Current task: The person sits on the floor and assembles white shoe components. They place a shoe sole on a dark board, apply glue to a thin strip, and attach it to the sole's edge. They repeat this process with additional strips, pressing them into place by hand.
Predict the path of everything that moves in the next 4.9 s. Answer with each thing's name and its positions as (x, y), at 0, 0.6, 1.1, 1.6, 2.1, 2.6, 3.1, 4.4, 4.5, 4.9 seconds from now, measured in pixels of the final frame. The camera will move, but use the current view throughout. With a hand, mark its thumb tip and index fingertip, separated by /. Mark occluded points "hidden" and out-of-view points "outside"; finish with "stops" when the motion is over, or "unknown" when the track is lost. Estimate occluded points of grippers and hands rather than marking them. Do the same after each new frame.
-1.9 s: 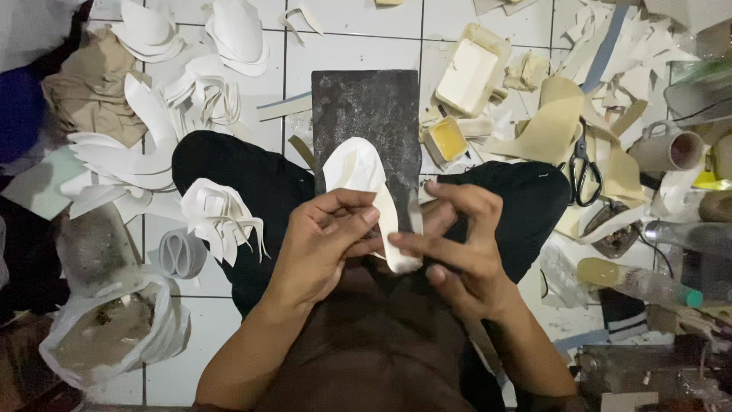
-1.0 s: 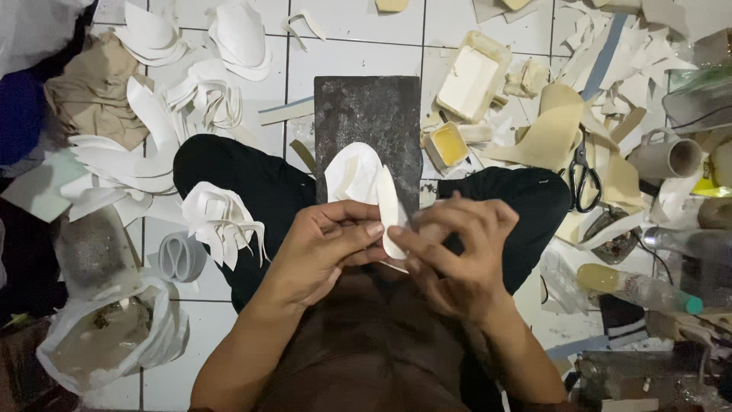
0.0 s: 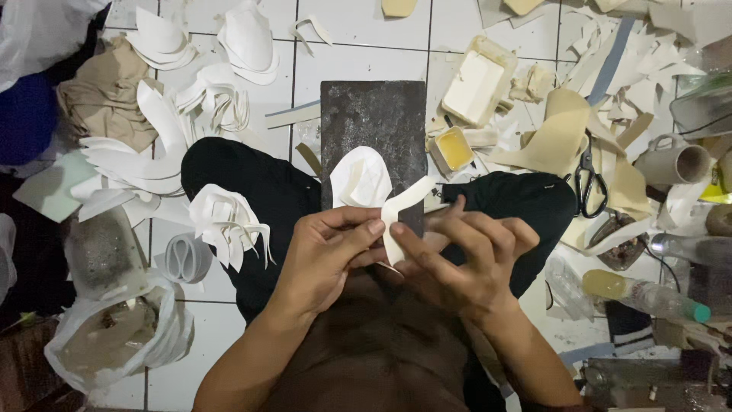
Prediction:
thin white U-shaped strip: (395, 211) (362, 200) (360, 195) (385, 204) (376, 205) (386, 206) (388, 231) (370, 196) stops
left hand: (380, 226)/(382, 217) (345, 199)/(349, 195) (344, 198)/(348, 188) (372, 206)/(374, 198) (361, 197)/(366, 189) (381, 224)/(380, 215) (379, 223)/(384, 217) (361, 210)/(367, 206) (360, 206)/(365, 207) (357, 201)/(360, 198)
right hand: (398, 253)/(401, 225) (455, 156)/(463, 140) (457, 154)/(467, 160) (423, 230)/(397, 207) (403, 256)/(383, 239) (391, 230)/(405, 198) (390, 252)/(389, 208) (409, 221)/(386, 216) (411, 231)/(390, 220) (405, 265)/(380, 233)

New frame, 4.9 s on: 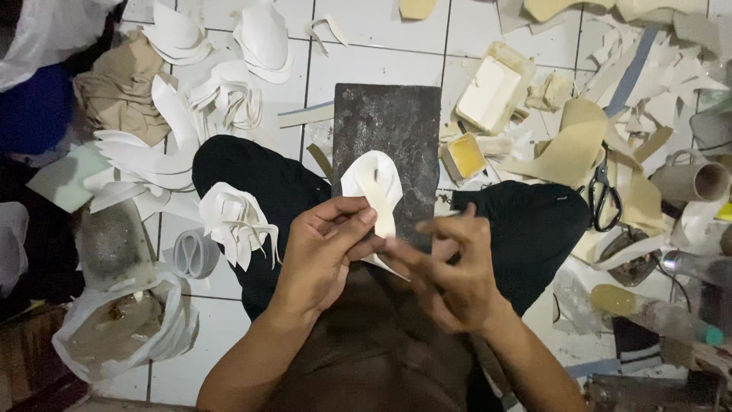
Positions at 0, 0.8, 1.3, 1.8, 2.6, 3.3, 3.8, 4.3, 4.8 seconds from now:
thin white U-shaped strip: (379, 206) (341, 29) (327, 26) stops
thin white U-shaped strip: (369, 180) (369, 180) (369, 180) (369, 180) (370, 189) (382, 227) (422, 268) (420, 286) (421, 279)
left hand: (370, 212)/(372, 207) (347, 37)/(347, 38) (363, 52)/(366, 49) (341, 75)/(341, 104) (366, 187)/(358, 180) (380, 198)/(379, 201) (420, 251)/(420, 236) (415, 254)/(416, 243) (412, 249)/(414, 242)
right hand: (415, 279)/(392, 246) (503, 217)/(501, 199) (495, 202)/(497, 186) (448, 165)/(459, 154) (467, 169)/(474, 174) (471, 172)/(478, 172) (432, 234)/(463, 183) (445, 267)/(427, 239) (462, 281)/(429, 241)

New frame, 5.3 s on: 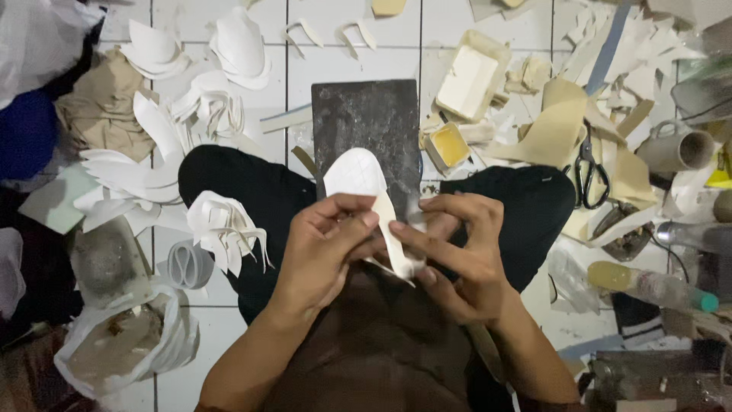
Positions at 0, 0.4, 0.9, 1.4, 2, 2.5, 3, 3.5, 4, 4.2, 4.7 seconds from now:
thin white U-shaped strip: (392, 238) (391, 219) (388, 211) (389, 207) (406, 203) (391, 209) (366, 204) (360, 199) (371, 203) (383, 211) (374, 205)
left hand: (375, 215)/(375, 206) (372, 204)/(377, 193) (380, 226)/(382, 217) (377, 221)/(382, 212) (392, 229)/(392, 214) (377, 223)/(380, 219) (349, 201)/(350, 198) (348, 210)/(348, 197) (359, 212)/(363, 205) (374, 218)/(376, 210) (366, 207)/(371, 200)
right hand: (421, 271)/(393, 231) (407, 245)/(432, 209) (401, 241)/(392, 208) (395, 250)/(393, 236) (407, 222)/(430, 192) (378, 246)/(392, 220) (492, 171)/(484, 144) (436, 156)/(440, 153) (475, 175)/(457, 172) (414, 235)/(392, 206) (402, 259)/(377, 236)

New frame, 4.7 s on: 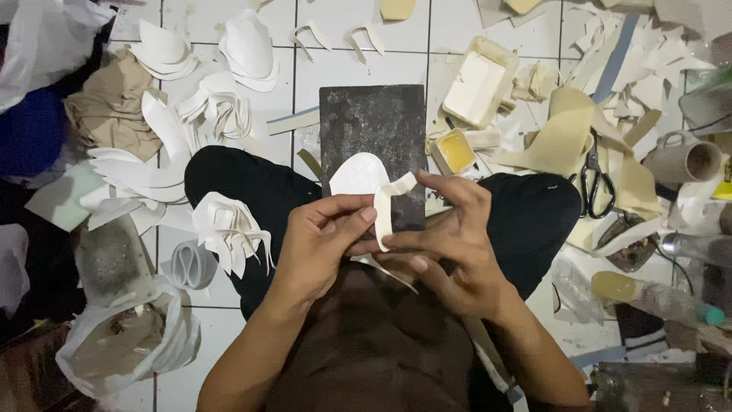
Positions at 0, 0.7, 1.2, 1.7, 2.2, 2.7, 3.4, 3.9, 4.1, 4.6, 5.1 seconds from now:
thin white U-shaped strip: (383, 209) (392, 213) (395, 236) (383, 219) (371, 205) (371, 193) (279, 58) (331, 61) (306, 79) stops
left hand: (375, 212)/(379, 205) (387, 232)/(386, 220) (384, 232)/(388, 227) (379, 241)/(381, 232) (366, 215)/(371, 215) (369, 203)/(371, 201) (275, 65)/(274, 63) (326, 60)/(322, 61) (299, 97)/(298, 98) (297, 94)/(293, 102) (344, 197)/(327, 173)
right hand: (411, 265)/(386, 241) (400, 238)/(412, 206) (395, 258)/(391, 214) (392, 249)/(395, 215) (402, 255)/(385, 236) (412, 241)/(388, 243) (468, 215)/(459, 201) (479, 205)/(474, 192) (476, 192)/(471, 175) (435, 163)/(445, 154) (453, 167)/(465, 174)

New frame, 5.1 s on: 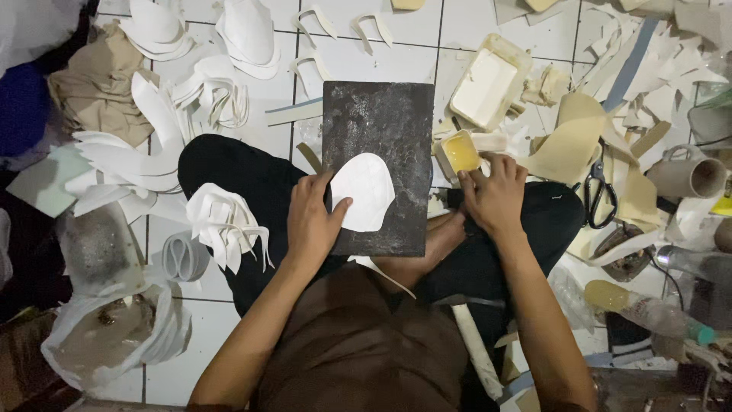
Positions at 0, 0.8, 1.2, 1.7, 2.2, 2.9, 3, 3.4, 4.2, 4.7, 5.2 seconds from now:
white rounded shoe panel: (363, 192) (365, 193) (356, 197) (357, 196) (356, 196) (379, 219) (379, 221) (357, 237) (357, 252) (335, 234) (366, 304)
left hand: (348, 200)/(331, 174) (352, 198)/(340, 181) (334, 203)/(318, 184) (333, 198)/(316, 184) (338, 199)/(328, 197) (356, 234)/(346, 234) (358, 237)/(343, 235) (370, 241)/(373, 251) (370, 254)/(378, 258) (344, 234)/(354, 215) (279, 276)/(362, 239)
right hand: (460, 172)/(472, 180) (455, 174)/(466, 180) (454, 173)/(464, 175) (456, 174)/(468, 163) (481, 167)/(486, 162) (411, 231)/(454, 175) (415, 227)/(468, 175) (430, 222)/(487, 183) (427, 270)/(403, 257) (432, 284)/(406, 266) (437, 280)/(474, 225)

